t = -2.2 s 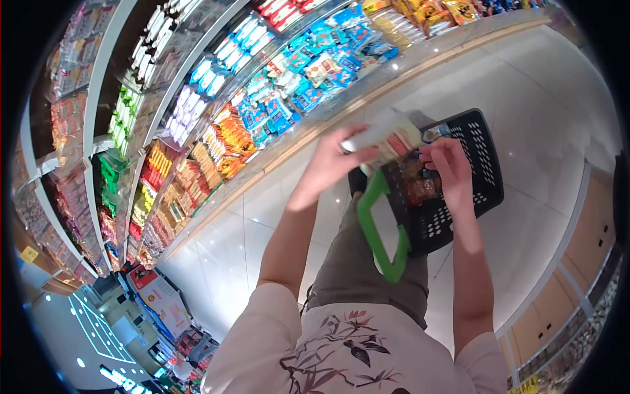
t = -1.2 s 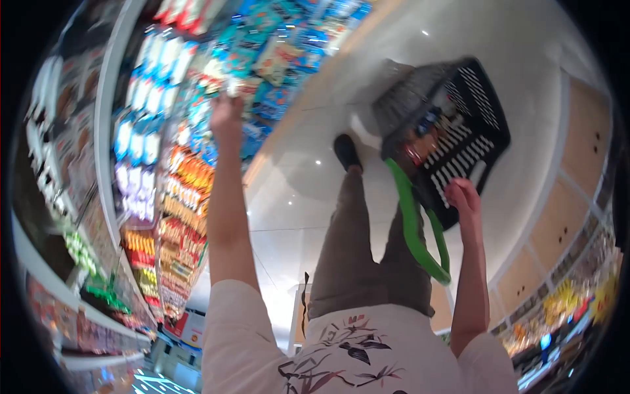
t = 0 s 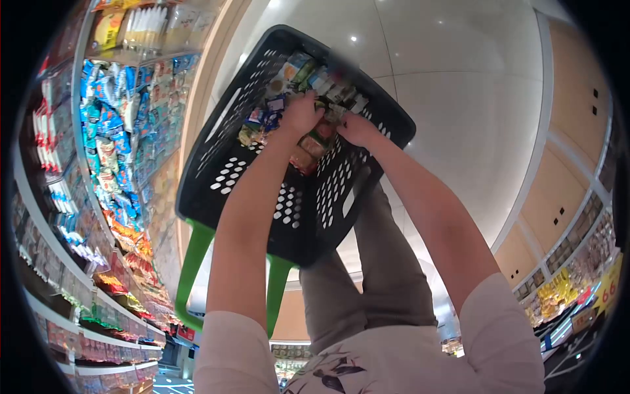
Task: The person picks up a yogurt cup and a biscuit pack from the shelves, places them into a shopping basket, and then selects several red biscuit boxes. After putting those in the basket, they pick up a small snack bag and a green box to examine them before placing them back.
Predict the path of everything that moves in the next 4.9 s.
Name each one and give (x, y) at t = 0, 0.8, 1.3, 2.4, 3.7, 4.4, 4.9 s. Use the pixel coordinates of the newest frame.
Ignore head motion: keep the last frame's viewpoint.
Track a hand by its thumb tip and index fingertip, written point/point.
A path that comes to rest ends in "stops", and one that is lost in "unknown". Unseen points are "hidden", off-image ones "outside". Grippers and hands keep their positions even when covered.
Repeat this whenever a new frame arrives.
green and white biscuit pack: hidden hidden (348, 88) (361, 358) (92, 310) (64, 297) (55, 278)
red and white biscuit pack: hidden (333, 85) (329, 85) outside (87, 325) (70, 312) (75, 315)
blue and white biscuit pack: hidden (323, 79) (320, 82) outside hidden hidden (71, 312)
left hand: (321, 111)/(314, 95) (330, 91)/(317, 73) (333, 86)/(320, 79) outside/(283, 367) (86, 322)/(80, 308) (70, 316)/(64, 304) (73, 317)/(68, 308)
right hand: (334, 128)/(343, 119) (336, 81)/(351, 94) (338, 81)/(350, 90) outside (94, 345)/(82, 326) (63, 323)/(55, 307) (58, 309)/(50, 296)

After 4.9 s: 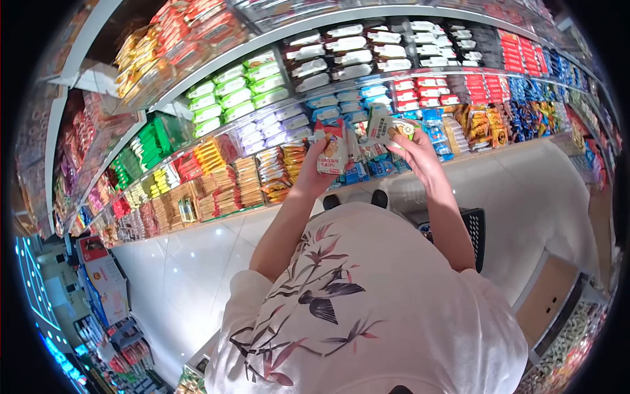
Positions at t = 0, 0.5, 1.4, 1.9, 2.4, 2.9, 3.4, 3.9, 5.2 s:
green and white biscuit pack: (388, 128) (351, 139) (263, 59) (262, 59) (262, 59) (261, 59) (261, 59) (261, 59) hidden
red and white biscuit pack: (332, 147) (288, 166) (230, 211) (214, 230) (218, 216) (231, 191) (256, 177) (358, 131) (447, 87)
blue and white biscuit pack: (350, 144) (307, 154) (232, 194) (216, 214) (222, 200) (232, 180) (242, 160) (270, 159) (335, 169)
left hand: (320, 139)/(339, 134) (275, 162)/(304, 146) (218, 214)/(230, 194) (202, 230)/(213, 210) (206, 216)/(219, 197) (221, 190)/(229, 180) (242, 169)/(246, 159) (268, 161)/(272, 155) (334, 170)/(331, 164)
right hand: (396, 137)/(397, 121) (351, 141)/(346, 134) (210, 70)/(212, 58) (193, 58)/(199, 52) (199, 70)/(200, 62) (213, 159)/(205, 136) (252, 185)/(251, 157) (363, 128)/(368, 114) (451, 86)/(449, 82)

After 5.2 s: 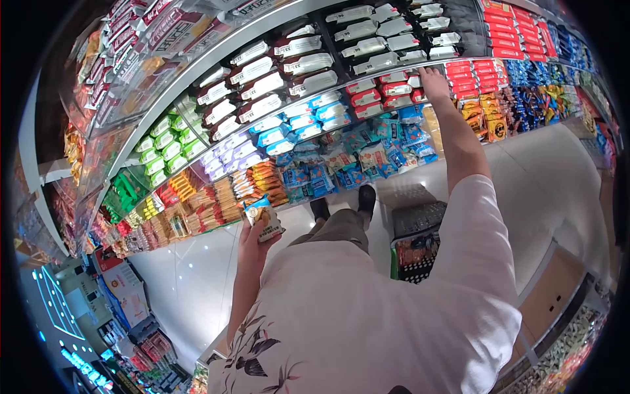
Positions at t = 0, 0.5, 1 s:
red and white biscuit pack: (421, 79) (427, 88) (341, 158)
blue and white biscuit pack: (263, 218) (265, 220) (315, 209)
left hand: (259, 222)/(261, 211) (261, 223)/(264, 212) (311, 222)/(309, 193)
right hand: (426, 78)/(423, 72) (424, 96)/(431, 87) (336, 176)/(329, 158)

